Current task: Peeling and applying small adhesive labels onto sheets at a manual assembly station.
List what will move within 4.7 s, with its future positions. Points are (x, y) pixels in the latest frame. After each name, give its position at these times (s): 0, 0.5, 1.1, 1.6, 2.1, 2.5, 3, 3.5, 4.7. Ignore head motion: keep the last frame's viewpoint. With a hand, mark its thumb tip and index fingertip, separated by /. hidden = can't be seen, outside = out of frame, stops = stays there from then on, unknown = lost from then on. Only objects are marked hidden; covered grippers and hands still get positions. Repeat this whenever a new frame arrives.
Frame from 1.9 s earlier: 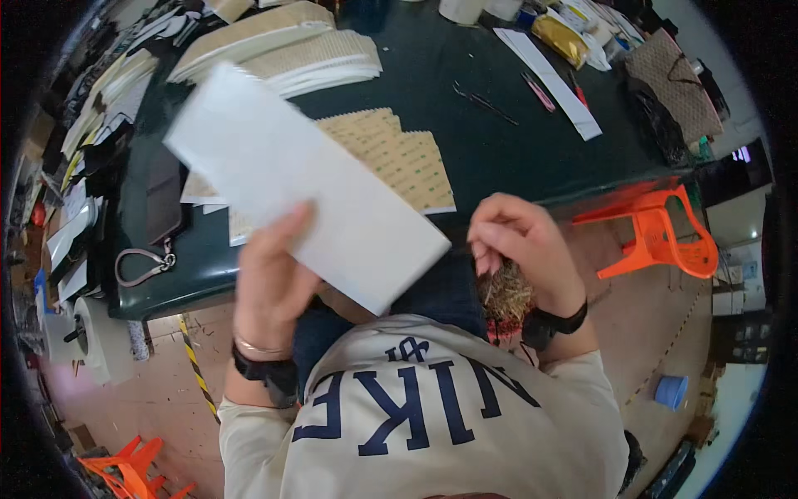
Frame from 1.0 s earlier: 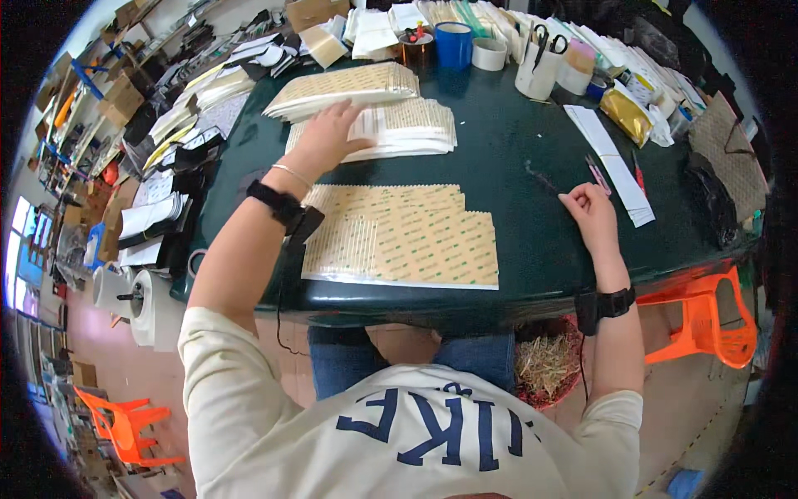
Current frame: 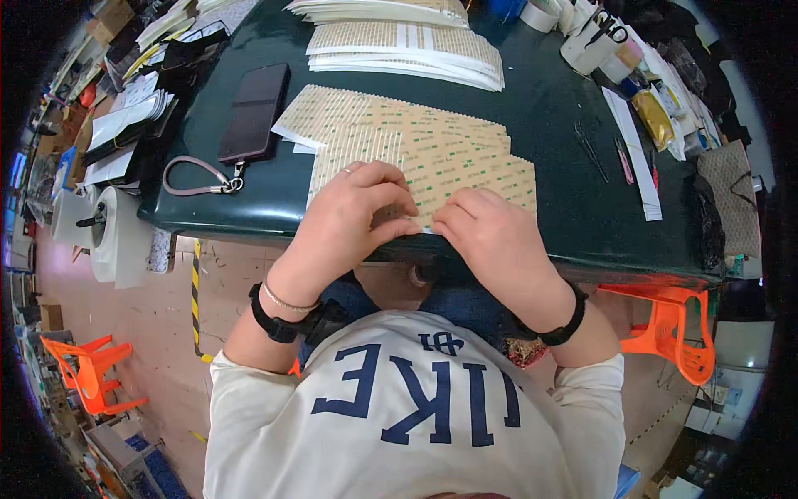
white-backed adhesive strip sheet: (421, 193) (421, 189) (432, 193) (428, 192) (415, 194) (412, 192) (411, 194) (394, 187) (394, 189)
tan printed adhesive waste layer: (468, 181) (467, 170) (473, 186) (464, 188) (464, 173) (465, 168) (461, 170) (446, 175) (449, 184)
left hand: (409, 226)/(406, 210) (410, 220)/(406, 207) (438, 223)/(432, 211) (435, 225)/(441, 213) (408, 226)/(411, 210) (409, 226)/(409, 210) (406, 218)/(406, 206) (369, 258)/(382, 234) (393, 262)/(407, 237)
right hand: (441, 234)/(445, 227) (447, 231)/(456, 220) (476, 235)/(490, 214) (508, 233)/(514, 217) (450, 244)/(455, 226) (433, 226)/(441, 214) (434, 222)/(442, 214) (402, 214)/(407, 205) (399, 210)/(406, 204)

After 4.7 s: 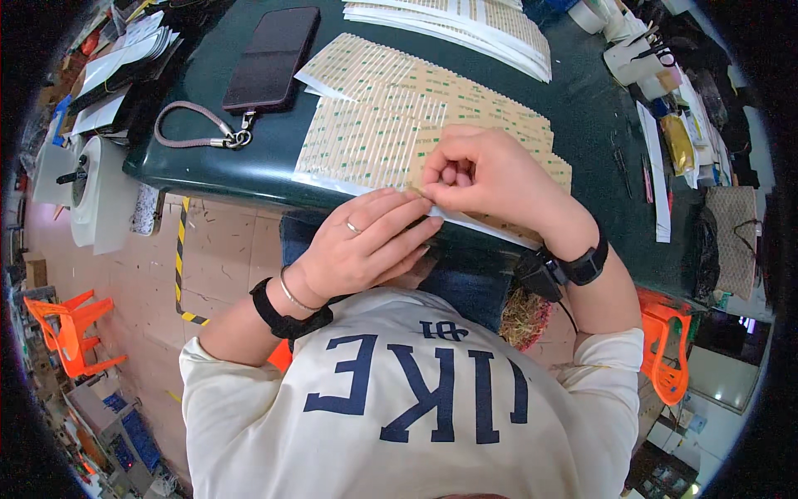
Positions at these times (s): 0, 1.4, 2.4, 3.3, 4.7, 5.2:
left hand: (412, 244)/(436, 222) (423, 247)/(457, 228) (425, 251)/(458, 229) (430, 253)/(464, 229) (443, 258)/(479, 234) (444, 257)/(481, 235)
right hand: (431, 190)/(438, 184) (444, 203)/(446, 196) (446, 202)/(451, 194) (459, 204)/(463, 199) (471, 213)/(476, 206) (476, 211)/(480, 205)

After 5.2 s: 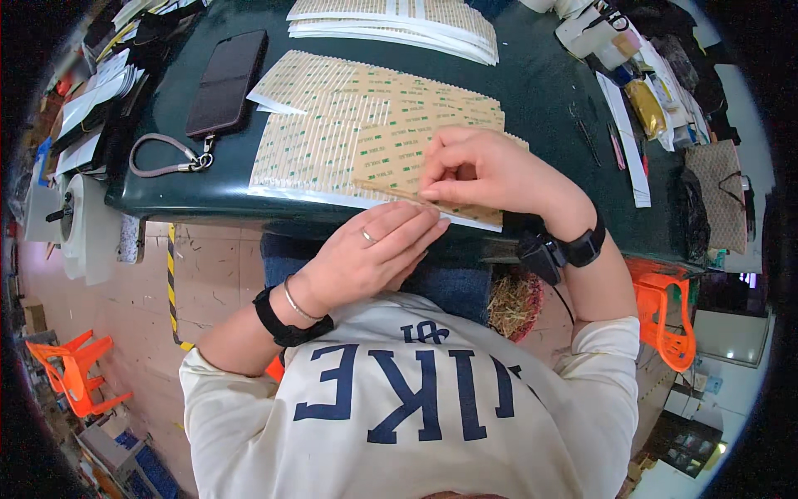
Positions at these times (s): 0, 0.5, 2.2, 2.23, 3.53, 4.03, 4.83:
left hand: (410, 251)/(441, 223) (413, 253)/(444, 224) (425, 255)/(460, 231) (425, 256)/(460, 231) (438, 261)/(471, 235) (438, 259)/(470, 236) (442, 252)/(475, 223)
right hand: (431, 200)/(436, 193) (434, 192)/(439, 185) (442, 201)/(451, 190) (443, 201)/(452, 190) (464, 202)/(470, 194) (465, 200)/(475, 192) (475, 209)/(480, 199)

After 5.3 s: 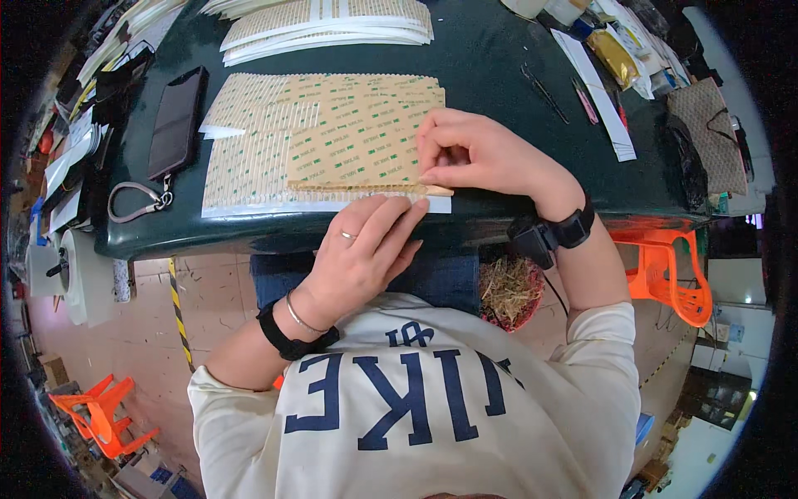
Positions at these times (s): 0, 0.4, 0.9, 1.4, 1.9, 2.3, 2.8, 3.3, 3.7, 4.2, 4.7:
white-backed adhesive strip sheet: (328, 168) (329, 169) (329, 170) (329, 169) (329, 169) (330, 169) (327, 163) (315, 171) (304, 175) stops
black metal tweezers: (545, 95) (545, 95) (545, 95) (545, 95) (545, 95) (545, 95) (543, 88) (541, 83) (380, 128) (317, 187) (316, 186)
left hand: (406, 244)/(425, 206) (407, 241)/(431, 209) (410, 242)/(433, 207) (412, 245)/(435, 208) (418, 244)/(446, 211) (419, 244)/(444, 211) (412, 244)/(441, 210) (334, 245)/(347, 221) (332, 237)/(334, 209) (335, 240)/(339, 210) (340, 242)/(344, 214)
right hand: (430, 185)/(437, 176) (436, 195)/(439, 185) (443, 197)/(446, 187) (444, 193)/(449, 183) (442, 197)/(447, 186) (445, 199)/(451, 185) (460, 104)/(457, 100) (539, 89)/(543, 82) (392, 140)/(367, 115) (336, 187)/(310, 176) (341, 182)/(316, 172)

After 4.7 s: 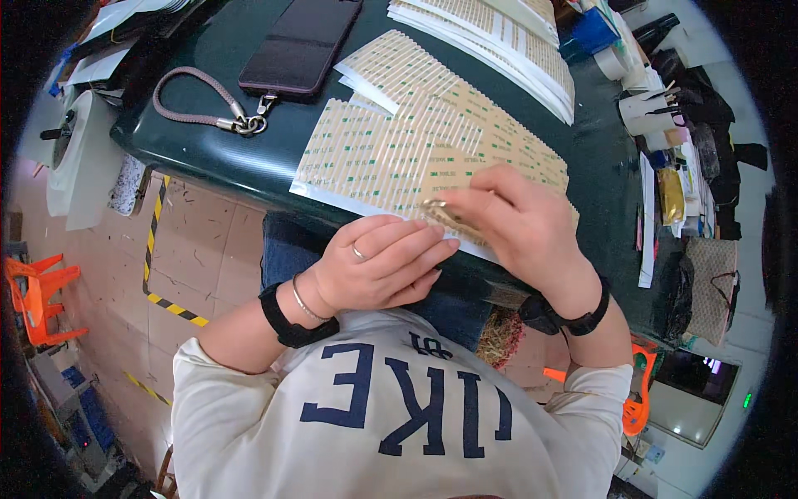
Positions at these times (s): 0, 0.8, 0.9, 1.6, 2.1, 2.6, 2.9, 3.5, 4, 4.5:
white-backed adhesive strip sheet: (418, 178) (447, 175) (447, 177) (431, 173) (434, 181) (439, 197) (439, 201) (452, 199) (456, 208) (452, 209)
tan printed adhesive waste layer: (455, 187) (518, 185) (526, 180) (460, 172) (496, 188) (466, 188) (455, 176) (712, 127) hidden hidden
black metal tweezers: (439, 207) (497, 149) (527, 141) (609, 208) stops
left hand: (424, 266)/(451, 247) (447, 258)/(464, 225) (448, 260)/(467, 225) (429, 265)/(454, 241) (428, 272)/(455, 243) (440, 298)/(514, 284) (426, 323)/(517, 291) (443, 307)/(519, 293) (394, 249)/(415, 224) (403, 249)/(426, 237)
right hand: (466, 217)/(453, 196) (514, 156)/(499, 148) (536, 148)/(521, 137) (455, 212)/(458, 191) (514, 143)/(505, 157) (507, 239)/(507, 232) (519, 176)/(521, 175) (703, 220)/(699, 192) (503, 355)/(505, 355) (525, 349)/(526, 349)

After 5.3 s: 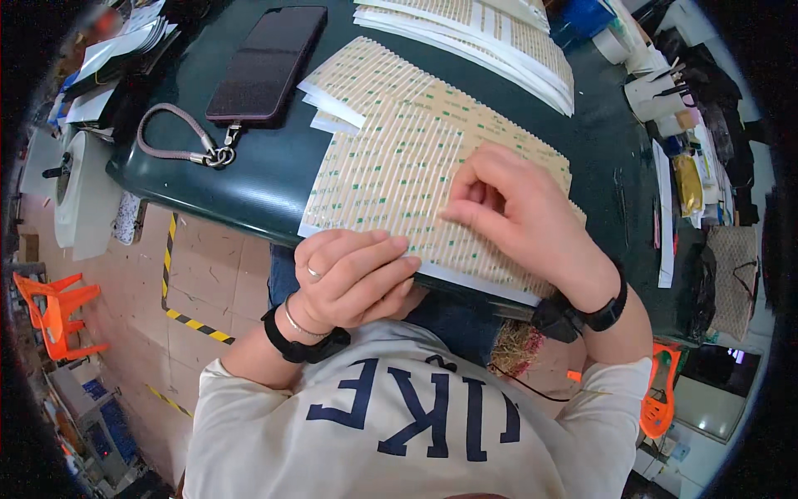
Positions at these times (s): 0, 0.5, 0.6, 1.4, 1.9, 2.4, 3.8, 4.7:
white-backed adhesive strip sheet: (426, 218) (430, 216) (430, 215) (440, 219) (451, 224) (360, 108) (547, 195) (486, 181)
left hand: (402, 274)/(414, 261) (407, 283)/(424, 263) (407, 282)/(422, 262) (418, 287)/(418, 242) (464, 306)/(488, 240) (319, 173)/(345, 66) (547, 165)/(557, 148) (420, 124)/(480, 113)
right hand: (445, 229)/(465, 206) (454, 208)/(463, 195) (448, 224)/(457, 210) (510, 107)/(512, 109) (644, 335)/(640, 336) (489, 345)/(492, 351) (468, 332)/(470, 336) (494, 345)/(497, 348)

